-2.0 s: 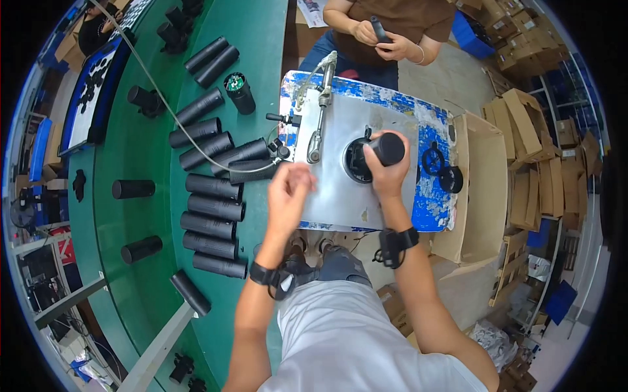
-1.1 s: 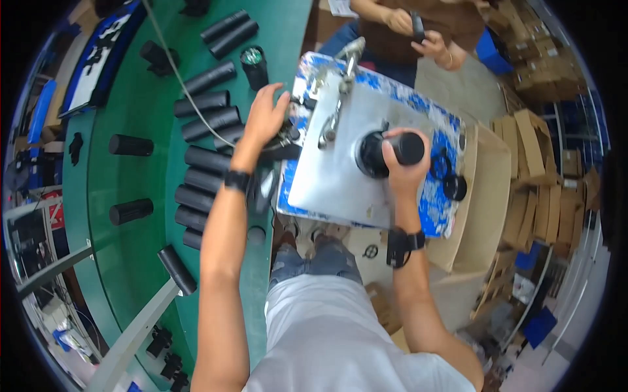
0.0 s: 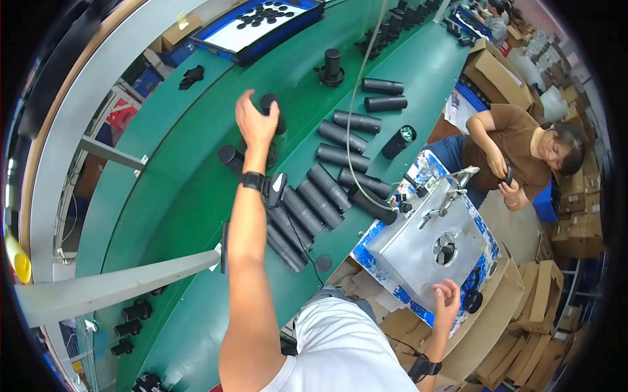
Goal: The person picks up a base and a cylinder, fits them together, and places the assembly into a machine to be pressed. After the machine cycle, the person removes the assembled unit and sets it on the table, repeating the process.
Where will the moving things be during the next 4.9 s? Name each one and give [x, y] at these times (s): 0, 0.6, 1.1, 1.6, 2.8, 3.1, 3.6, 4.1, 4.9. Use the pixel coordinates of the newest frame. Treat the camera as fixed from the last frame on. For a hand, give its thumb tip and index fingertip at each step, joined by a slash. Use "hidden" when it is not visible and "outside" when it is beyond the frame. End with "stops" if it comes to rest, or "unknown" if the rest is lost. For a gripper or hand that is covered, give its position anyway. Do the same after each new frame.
black cylinder with ring base: [353, 172] [439, 192] stops
black perforated cylinder: [274, 113] [308, 122] [244, 238] [256, 252] stops
black spoked ring base: hidden hidden hidden [429, 295] [453, 299] [443, 290] [416, 290] [417, 306] [432, 304]
left hand: [275, 105]/[251, 91] [299, 108]/[290, 90] [253, 226]/[247, 222] [241, 217]/[234, 203] [435, 281]/[430, 286] [441, 269]/[431, 278] [410, 293]/[407, 282] [400, 295]/[402, 285] [337, 259]/[339, 259]
right hand: [437, 292]/[445, 281] [441, 301]/[448, 293] [437, 287]/[443, 278] [441, 299]/[446, 301] [448, 299]/[452, 288] [437, 292]/[443, 282] [413, 294]/[420, 290] [416, 309]/[424, 302] [430, 305]/[434, 303]

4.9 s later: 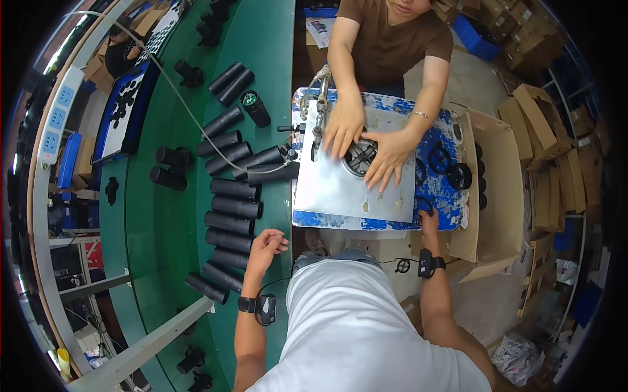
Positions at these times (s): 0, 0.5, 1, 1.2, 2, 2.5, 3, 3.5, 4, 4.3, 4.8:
left hand: [279, 237]/[283, 236] [260, 233]/[265, 232] [274, 229]/[279, 230] [278, 210]/[282, 210] [288, 110]/[289, 115] [289, 127]/[287, 126] [290, 127]/[287, 125] [364, 178]/[344, 151] [375, 174]/[350, 142] stops
right hand: [421, 210]/[426, 204] [425, 207]/[432, 203] [423, 208]/[428, 204] [423, 205]/[427, 199] [362, 179]/[387, 151] [363, 176]/[386, 149] [365, 176]/[387, 149] [372, 165]/[380, 160] [375, 164]/[382, 162] [375, 164]/[381, 163] [379, 163]/[382, 154]

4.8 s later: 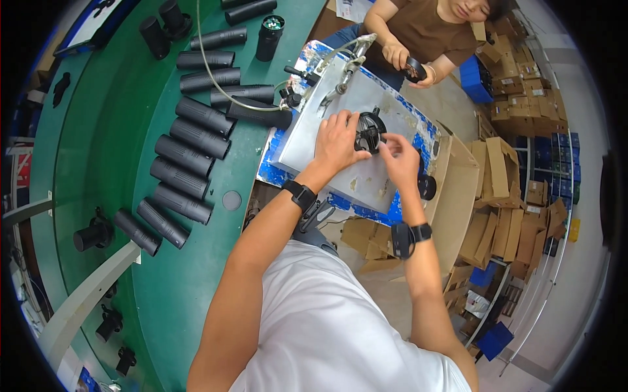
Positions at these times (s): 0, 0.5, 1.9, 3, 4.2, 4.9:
black perforated cylinder: [154, 37] [154, 37] [154, 37] [169, 11] [409, 168] [390, 133]
left hand: [366, 156]/[358, 115] [303, 71]/[291, 68] [356, 158]/[346, 149] [187, 14]/outside [338, 149]/[364, 174] [325, 177]/[331, 180]
right hand: [378, 147]/[382, 140] [360, 152]/[390, 127] [372, 133]/[380, 133] [390, 175]/[391, 181] [433, 178]/[418, 141] [369, 126]/[389, 121]

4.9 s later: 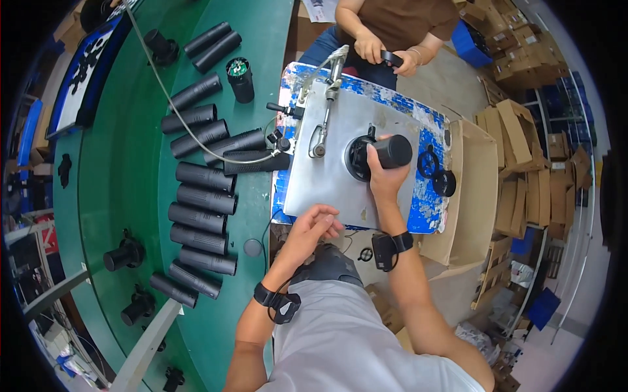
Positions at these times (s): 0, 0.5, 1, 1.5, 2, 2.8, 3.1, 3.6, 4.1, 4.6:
black perforated cylinder: [194, 279] [194, 279] [194, 279] [194, 279] [194, 279] [194, 279] [194, 279] [194, 279] [204, 273] [368, 221]
black perforated cylinder: [387, 153] [390, 159] [386, 157] [389, 158] [296, 194] [120, 173] [122, 153] stops
black spoked ring base: [363, 158] [363, 158] [363, 158] [363, 158] [242, 165] [138, 180] [136, 152] stops
left hand: [331, 215]/[338, 214] [267, 128]/[275, 126] [282, 104]/[275, 106] [281, 105]/[270, 112] [299, 213]/[270, 161] [126, 162]/[106, 175] [159, 217]/[156, 216] [187, 283]/[173, 293] [200, 319]/[210, 293] [335, 251]/[343, 251]
right hand: [364, 149]/[383, 137] [382, 156]/[395, 138] [375, 155]/[390, 137] [376, 156]/[392, 139] [277, 228]/[277, 162] [323, 253]/[320, 239] [329, 253]/[324, 239] [323, 251]/[315, 241] [314, 268]/[292, 243] [405, 216]/[380, 185]

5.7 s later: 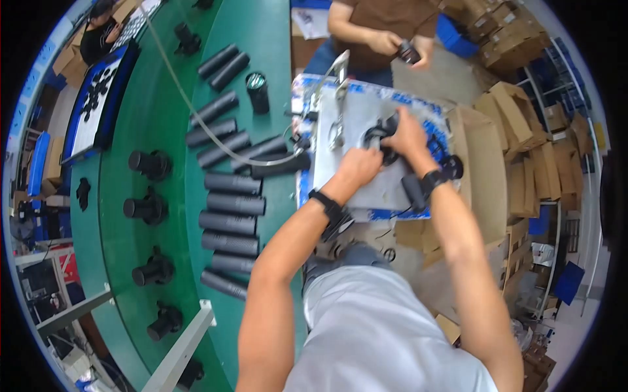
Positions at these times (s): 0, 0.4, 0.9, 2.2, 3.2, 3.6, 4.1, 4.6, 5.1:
black perforated cylinder: [391, 132] [429, 170] [430, 186] [394, 143] [160, 284] [161, 268] [152, 244] stops
black perforated cylinder: [224, 284] [224, 284] [224, 284] [224, 284] [224, 284] [224, 284] [224, 284] [233, 285] [362, 215]
black spoked ring base: [379, 143] [377, 146] [377, 146] [377, 146] [177, 269] [172, 263] [166, 241] stops
left hand: [381, 171]/[374, 162] [410, 209]/[400, 170] [378, 179]/[404, 208] [289, 120]/[289, 117] [182, 259]/[163, 268] [165, 258]/[150, 272] [171, 261]/[155, 275] [242, 299]/[249, 285] [357, 256]/[344, 225]
right hand: [386, 141]/[399, 112] [460, 154]/[450, 139] [472, 195]/[459, 157] [382, 143]/[391, 127] [316, 229]/[299, 196] [330, 224]/[320, 209] [328, 236]/[318, 223] [328, 241]/[318, 229] [372, 190]/[350, 180]

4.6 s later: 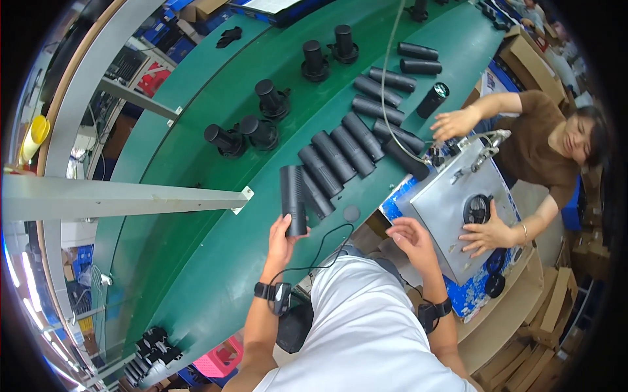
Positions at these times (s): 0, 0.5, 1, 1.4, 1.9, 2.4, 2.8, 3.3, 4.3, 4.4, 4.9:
black perforated cylinder: [292, 200] [442, 237] [472, 234] [453, 234] [452, 234] [489, 248] [506, 217] [493, 213] [498, 211] [526, 215] [329, 167]
black spoked ring base: [478, 211] [478, 211] [478, 211] [470, 208] [471, 210] [473, 211] [473, 211] [473, 211] [473, 211] [499, 216] [340, 194]
left hand: [288, 216]/[299, 213] [411, 262]/[417, 235] [449, 243]/[458, 220] [436, 227]/[449, 225] [435, 236]/[447, 224] [475, 233]/[472, 253] [439, 225]/[442, 229] [438, 204]/[441, 208] [434, 137]/[432, 130] [443, 132]/[443, 123] [354, 185]/[332, 154]
right hand: [394, 237]/[394, 223] [460, 227]/[450, 210] [481, 219]/[485, 224] [474, 215]/[477, 213] [472, 213]/[481, 220] [506, 259]/[504, 230] [502, 221]/[515, 212] [487, 208]/[500, 209] [492, 204]/[505, 205] [532, 224]/[540, 217] [386, 211]/[391, 172]

